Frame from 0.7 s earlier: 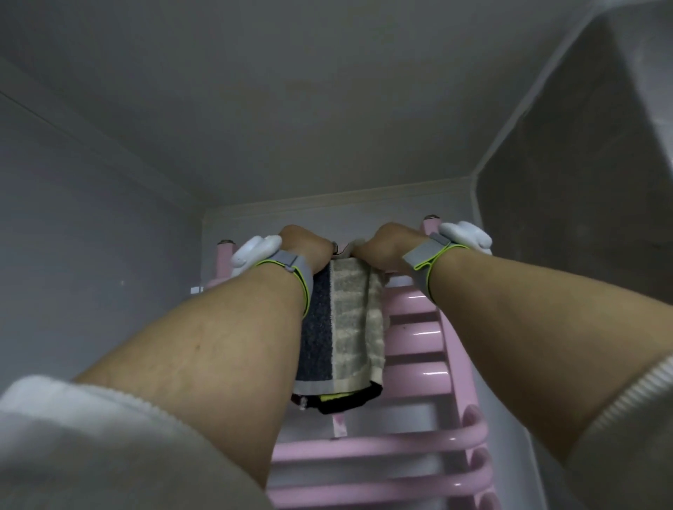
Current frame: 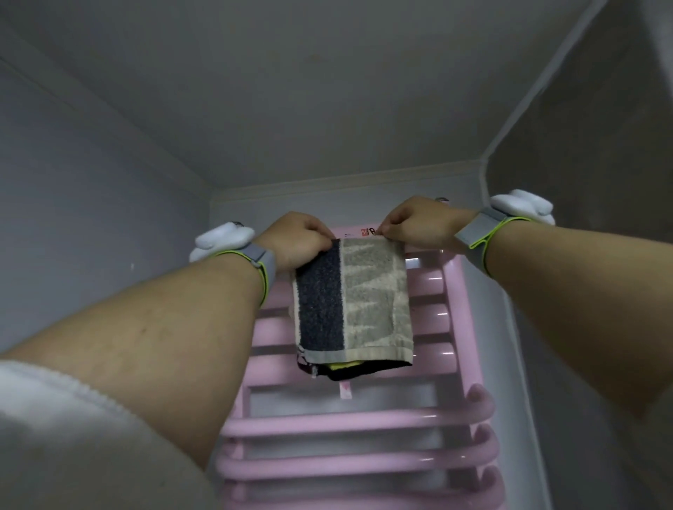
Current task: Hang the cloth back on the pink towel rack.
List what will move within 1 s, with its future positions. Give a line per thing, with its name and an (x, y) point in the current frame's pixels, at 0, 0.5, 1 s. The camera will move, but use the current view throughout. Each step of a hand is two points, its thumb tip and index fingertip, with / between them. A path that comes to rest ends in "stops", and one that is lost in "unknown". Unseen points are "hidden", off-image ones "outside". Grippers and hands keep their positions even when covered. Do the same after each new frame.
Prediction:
left hand: (327, 241)/(334, 240) (328, 225)/(320, 244) (320, 243)/(321, 249)
right hand: (383, 227)/(377, 239) (360, 229)/(384, 253) (360, 238)/(377, 251)

